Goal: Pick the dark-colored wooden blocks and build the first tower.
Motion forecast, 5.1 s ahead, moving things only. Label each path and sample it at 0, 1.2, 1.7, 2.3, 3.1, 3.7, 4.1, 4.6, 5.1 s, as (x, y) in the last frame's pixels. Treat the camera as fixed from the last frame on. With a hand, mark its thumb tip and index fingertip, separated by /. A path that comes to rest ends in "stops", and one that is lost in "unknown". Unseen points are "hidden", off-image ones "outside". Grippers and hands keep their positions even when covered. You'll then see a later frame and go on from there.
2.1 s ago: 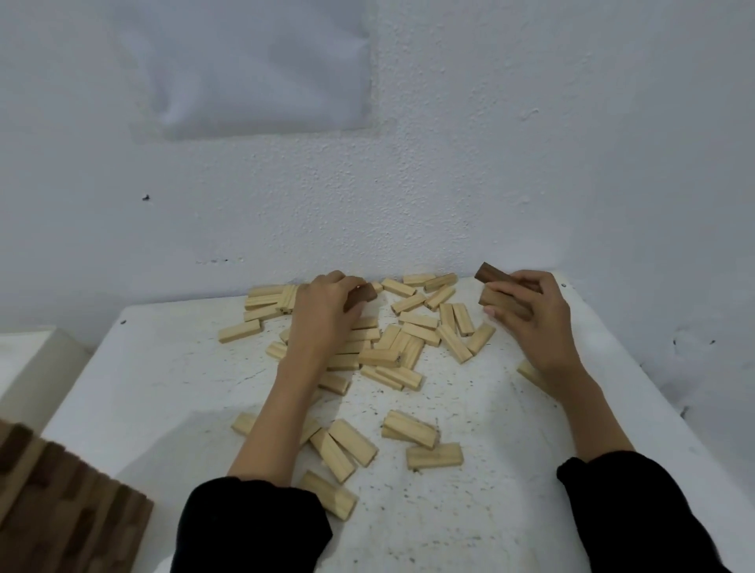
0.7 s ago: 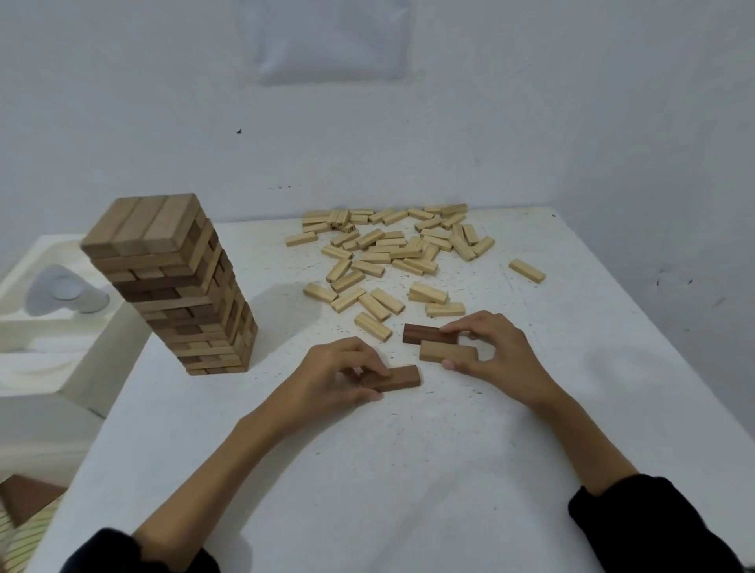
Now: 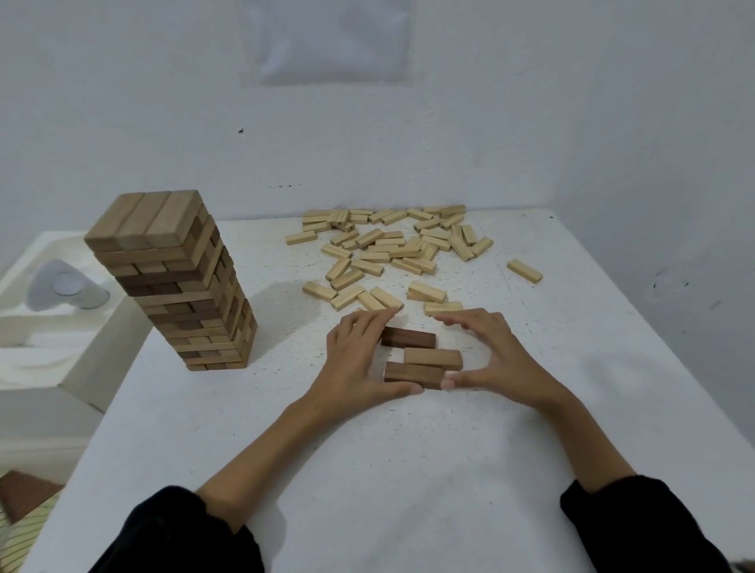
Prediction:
medium brown wooden block: (414, 376) (415, 374) (420, 374) (419, 373) (419, 373) (421, 372) (401, 323) (275, 205) (128, 206)
dark reddish-brown wooden block: (409, 338) (412, 338) (413, 338) (413, 338) (415, 338) (420, 338) (399, 286) (278, 168) (154, 173)
tan brown wooden block: (433, 357) (414, 354) (417, 354) (417, 354) (417, 355) (421, 353) (401, 302) (277, 183) (147, 187)
left hand: (426, 387)/(404, 306) (410, 381)/(386, 319) (417, 391)/(392, 328) (416, 386)/(388, 309) (419, 393)/(394, 306) (412, 385)/(413, 314) (388, 339)/(390, 274) (251, 218)/(266, 158) (111, 217)/(144, 165)
right hand: (435, 383)/(431, 317) (428, 391)/(434, 324) (433, 401)/(444, 330) (437, 387)/(439, 321) (422, 383)/(433, 309) (427, 387)/(419, 329) (410, 340)/(401, 277) (290, 225)/(280, 160) (140, 214)/(151, 160)

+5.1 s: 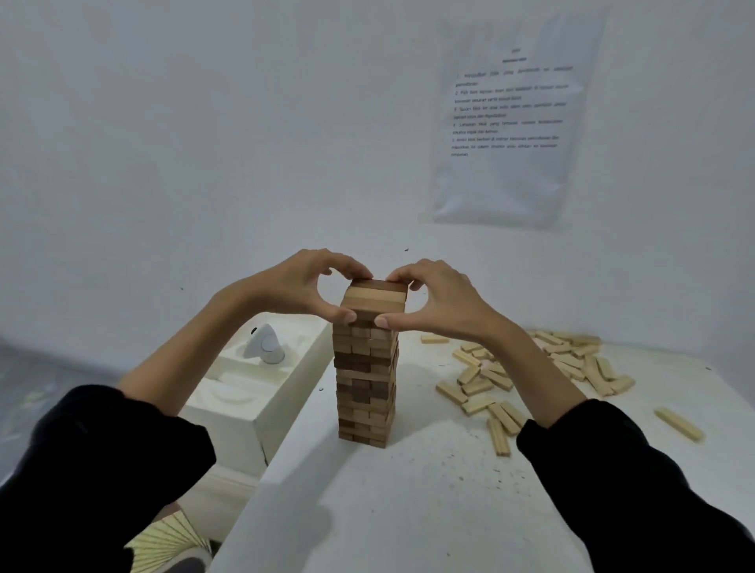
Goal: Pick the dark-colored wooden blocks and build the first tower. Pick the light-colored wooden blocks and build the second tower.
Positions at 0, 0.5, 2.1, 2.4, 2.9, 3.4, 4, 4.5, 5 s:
light wooden block: (499, 436) (499, 436) (499, 436) (499, 436) (499, 436) (499, 436) (501, 440) (500, 440) (504, 453)
light wooden block: (583, 441) (583, 441) (583, 441) (583, 441) (583, 441) (583, 441) (583, 441) (577, 443) (571, 461)
light wooden block: (563, 419) (563, 419) (563, 419) (563, 419) (563, 419) (563, 419) (563, 419) (570, 427) (579, 446)
left hand: (362, 316)/(375, 281) (352, 323)/(369, 287) (313, 303)/(348, 303) (330, 283)/(355, 265) (412, 261)/(419, 258) (523, 414)/(525, 401) (529, 440)/(521, 405) (527, 441)/(515, 404) (529, 477)/(509, 415)
right hand: (373, 315)/(381, 278) (364, 320)/(375, 280) (347, 349)/(392, 291) (362, 334)/(408, 285) (463, 335)/(466, 306) (566, 434)/(558, 418) (563, 441)/(591, 405) (575, 440)/(572, 422) (576, 470)/(575, 450)

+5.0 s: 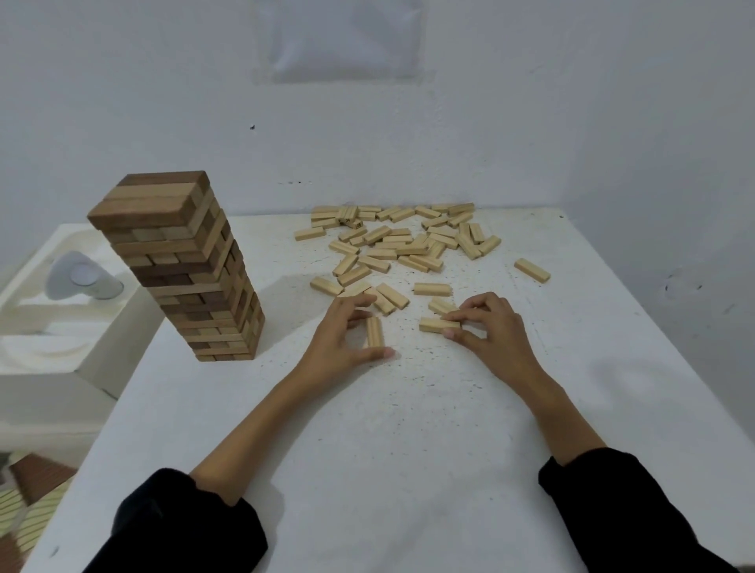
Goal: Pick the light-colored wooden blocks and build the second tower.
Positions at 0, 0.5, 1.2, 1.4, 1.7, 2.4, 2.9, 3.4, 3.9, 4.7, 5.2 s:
light wooden block: (375, 333) (391, 361) (397, 359) (396, 363) (407, 365) (409, 366) (412, 365) (506, 351) (585, 346) stops
light wooden block: (439, 325) (431, 364) (432, 362) (428, 364) (424, 366) (423, 366) (428, 366) (523, 352) (607, 347) (605, 347) (600, 344)
light wooden block: (445, 310) (454, 346) (455, 354) (445, 365) (440, 367) (438, 366) (443, 366) (539, 353) (625, 349) (620, 348) (617, 344)
left hand: (396, 349)/(379, 296) (423, 388)/(411, 329) (428, 374)/(420, 320) (400, 391)/(414, 324) (420, 392)/(422, 331) (428, 388)/(420, 341) (434, 390)/(426, 343) (530, 380)/(516, 332) (619, 370)/(595, 327) (620, 369)/(589, 326) (511, 318)/(504, 299)
right hand: (443, 331)/(443, 314) (426, 380)/(431, 338) (449, 376)/(447, 331) (444, 390)/(435, 336) (442, 392)/(434, 331) (430, 388)/(422, 340) (433, 384)/(423, 341) (528, 374)/(518, 331) (610, 374)/(609, 322) (610, 371)/(613, 328) (562, 331)/(574, 307)

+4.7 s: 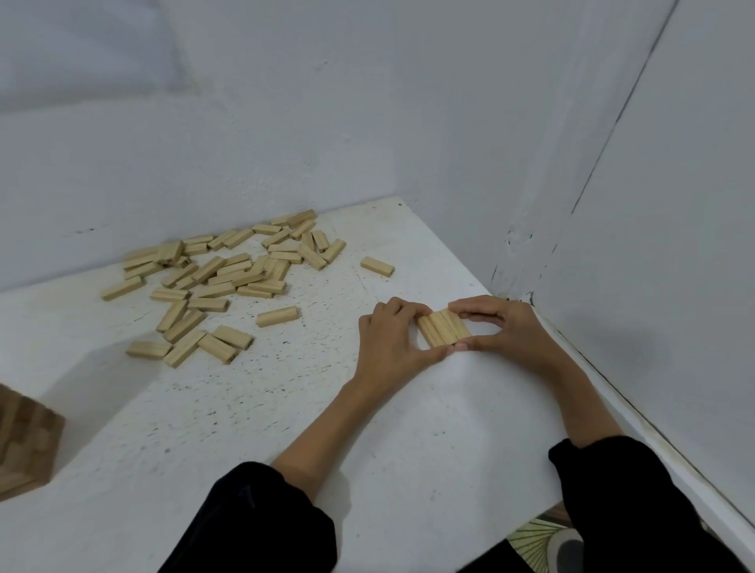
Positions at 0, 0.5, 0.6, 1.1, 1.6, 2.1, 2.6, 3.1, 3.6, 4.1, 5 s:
light wooden block: (277, 315) (277, 315) (278, 317) (281, 324) (298, 351) (300, 366) (285, 381) (296, 369) (275, 366) (285, 370) (264, 388)
light wooden block: (232, 337) (232, 337) (232, 337) (232, 337) (235, 336) (263, 386) (258, 393) (275, 368) (265, 378) (267, 371) (260, 372)
light wooden block: (217, 347) (217, 347) (217, 347) (217, 347) (217, 347) (217, 347) (223, 356) (218, 381) (248, 371) (265, 356) (255, 360)
left hand: (460, 345)/(431, 310) (347, 332)/(342, 311) (300, 334)/(298, 318) (239, 346)/(225, 319) (248, 339)/(226, 316) (278, 399)/(255, 332) (221, 367)/(232, 344) (236, 374)/(241, 365) (240, 363)/(243, 345) (290, 375)/(259, 322) (266, 418)/(231, 346)
right hand: (454, 349)/(449, 307) (402, 327)/(406, 301) (362, 326)/(363, 305) (271, 328)/(272, 312) (285, 350)/(281, 330) (286, 364)/(284, 341) (255, 410)/(256, 357) (264, 383)/(276, 348) (290, 392)/(276, 352) (325, 336)/(302, 324) (286, 396)/(298, 354)

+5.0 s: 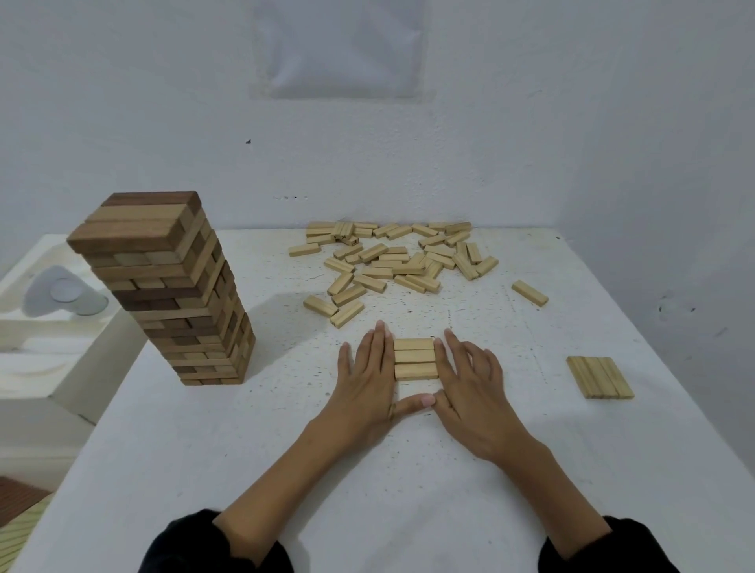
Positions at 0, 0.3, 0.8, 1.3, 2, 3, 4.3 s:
light wooden block: (415, 371) (416, 372) (416, 372) (416, 372) (415, 372) (560, 368) (604, 383)
light wooden block: (414, 356) (415, 358) (415, 358) (415, 359) (414, 359) (559, 356) (602, 370)
light wooden block: (413, 344) (414, 346) (414, 346) (414, 347) (414, 347) (557, 344) (598, 357)
left hand: (431, 398)/(389, 324) (414, 389)/(392, 314) (424, 400)/(388, 319) (424, 408)/(394, 328) (410, 385)/(403, 321) (557, 380)/(545, 338) (601, 399)/(586, 326)
right hand: (430, 385)/(439, 352) (429, 387)/(430, 320) (429, 399)/(439, 323) (435, 397)/(432, 335) (422, 386)/(422, 324) (565, 383)/(558, 334) (617, 400)/(604, 349)

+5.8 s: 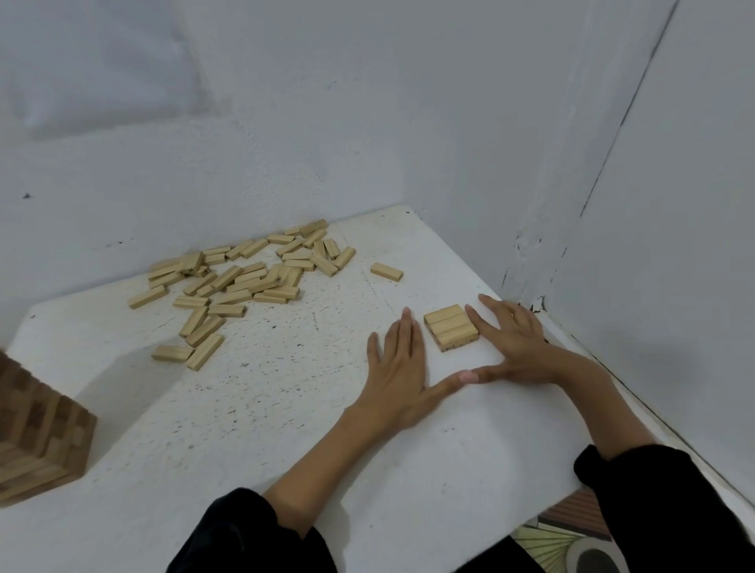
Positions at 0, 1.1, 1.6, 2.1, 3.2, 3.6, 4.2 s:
left hand: (471, 376)/(413, 311) (445, 350)/(416, 288) (464, 342)/(429, 282) (471, 366)/(403, 300) (464, 362)/(414, 301) (446, 347)/(421, 304) (446, 347)/(426, 314)
right hand: (475, 377)/(466, 301) (463, 349)/(455, 302) (470, 344)/(458, 307) (461, 363)/(462, 294) (464, 348)/(461, 294) (471, 344)/(473, 323) (475, 343)/(476, 327)

